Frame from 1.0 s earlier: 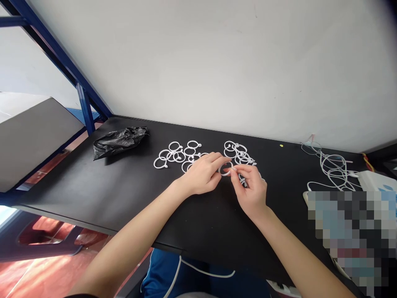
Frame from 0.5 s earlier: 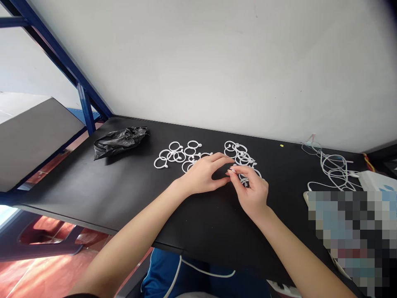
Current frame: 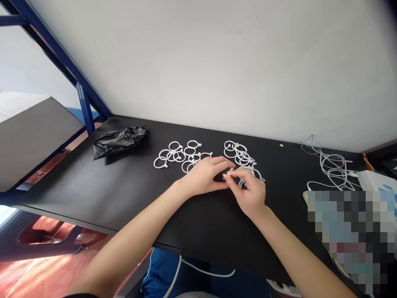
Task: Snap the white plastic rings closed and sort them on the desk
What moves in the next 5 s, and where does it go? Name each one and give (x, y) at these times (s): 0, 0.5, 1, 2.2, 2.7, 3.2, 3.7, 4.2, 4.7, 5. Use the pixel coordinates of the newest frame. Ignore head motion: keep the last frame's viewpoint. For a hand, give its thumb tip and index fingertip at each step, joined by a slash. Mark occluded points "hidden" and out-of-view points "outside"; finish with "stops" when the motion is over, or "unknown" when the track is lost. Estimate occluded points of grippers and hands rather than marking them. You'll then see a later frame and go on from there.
white plastic ring: (228, 172) (228, 171) (227, 162) (225, 162) (224, 163) stops
left hand: (232, 181)/(236, 170) (234, 180)/(232, 168) (236, 174)/(234, 162) (234, 174)/(236, 157) (235, 181)/(237, 157) (235, 178)/(232, 162) stops
right hand: (228, 176)/(229, 176) (231, 175)/(231, 172) (236, 172)/(235, 170) (236, 174)/(236, 170) stops

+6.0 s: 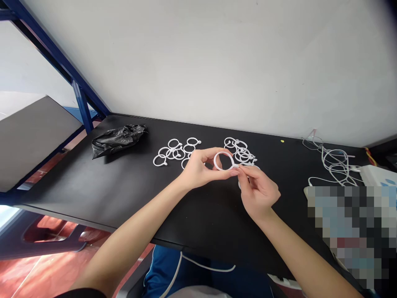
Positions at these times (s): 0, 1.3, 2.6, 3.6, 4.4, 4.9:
white plastic ring: (224, 161) (212, 162) (209, 161) hidden hidden hidden
left hand: (237, 176)/(232, 159) (218, 167)/(216, 157) (217, 164)/(214, 157) (228, 169)/(227, 165) (225, 169)/(231, 160) (232, 171)/(232, 159)
right hand: (239, 172)/(237, 168) (227, 169)/(226, 162) (223, 171)/(224, 174) (223, 178)/(219, 174) (235, 178)/(231, 169) (233, 176)/(234, 167)

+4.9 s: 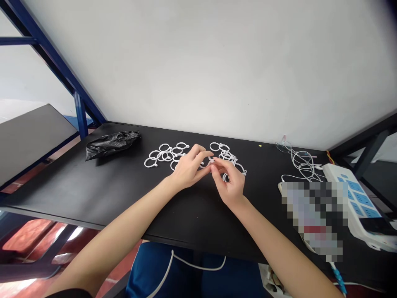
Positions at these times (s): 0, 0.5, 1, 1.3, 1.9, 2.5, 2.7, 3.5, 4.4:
white plastic ring: (208, 161) (207, 163) (209, 158) (211, 158) (207, 152) stops
left hand: (212, 165)/(212, 155) (213, 167)/(213, 160) (215, 170)/(217, 152) (213, 167)/(218, 152) (209, 152)/(213, 151) (210, 156)/(213, 150) stops
right hand: (213, 168)/(212, 160) (212, 167)/(210, 165) (215, 165)/(215, 163) (219, 162)/(220, 160) (219, 163)/(214, 163) stops

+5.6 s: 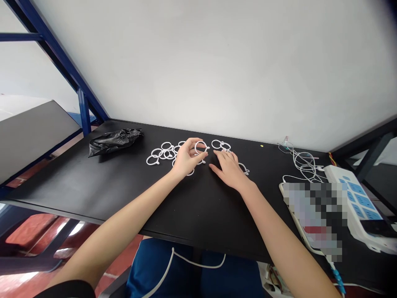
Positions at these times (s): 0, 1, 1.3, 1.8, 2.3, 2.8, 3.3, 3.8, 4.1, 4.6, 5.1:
white plastic ring: (200, 148) (201, 150) (200, 151) (193, 154) (191, 155) hidden hidden hidden hidden hidden hidden
white plastic ring: hidden (219, 158) (223, 155) (226, 157) (229, 167) (229, 167) (223, 169) (217, 171) (208, 159) stops
left hand: (208, 154)/(203, 143) (207, 157)/(203, 146) (205, 157)/(202, 146) (197, 157)/(198, 152) (195, 154)/(194, 152) (196, 152)/(195, 149) (226, 186)/(226, 167) (221, 170)/(211, 174) (213, 156)/(205, 164) (206, 155)/(201, 161) (212, 153)/(211, 158)
right hand: (211, 163)/(212, 151) (218, 161)/(220, 166) (219, 156)/(222, 163) (231, 148)/(233, 153) (237, 145)/(238, 150) (236, 150)/(238, 156) (224, 159)/(224, 163) (221, 161)/(219, 162) (211, 164)/(213, 159) (210, 168)/(209, 165) (212, 166)/(210, 167)

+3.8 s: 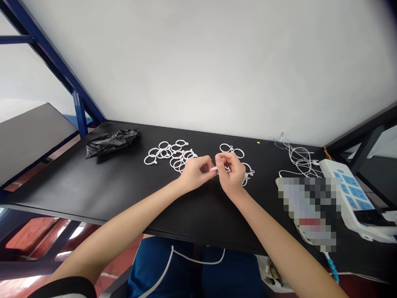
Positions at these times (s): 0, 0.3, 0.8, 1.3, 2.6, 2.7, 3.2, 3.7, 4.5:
white plastic ring: (214, 169) (205, 158) (201, 156) (203, 158) (200, 159) stops
left hand: (218, 168)/(208, 171) (209, 154)/(202, 162) (203, 154)/(199, 160) (209, 151)/(208, 156) (204, 143)/(202, 156) (204, 143)/(202, 156) (205, 144)/(201, 157) (204, 143)/(202, 155) (203, 163)/(203, 157)
right hand: (217, 158)/(216, 159) (208, 162)/(210, 157) (207, 165)/(206, 163) (209, 164)/(208, 164) (207, 168)/(200, 165) (206, 168)/(200, 165) (206, 169)/(199, 166) (207, 167)/(200, 166) (218, 159)/(217, 158)

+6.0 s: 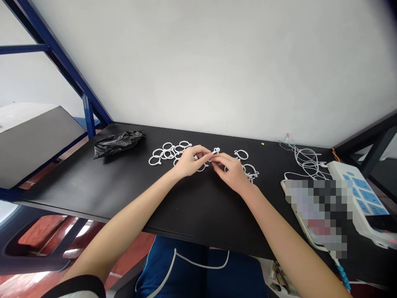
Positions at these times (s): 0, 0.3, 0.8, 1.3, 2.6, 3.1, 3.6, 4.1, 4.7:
right hand: (215, 163)/(210, 161) (220, 158)/(216, 153) (219, 158)/(217, 157) (219, 157)/(217, 155) (219, 157)/(216, 157) (219, 157)/(215, 157) (219, 157)/(216, 157) (219, 156)/(217, 156) (220, 155)/(217, 153)

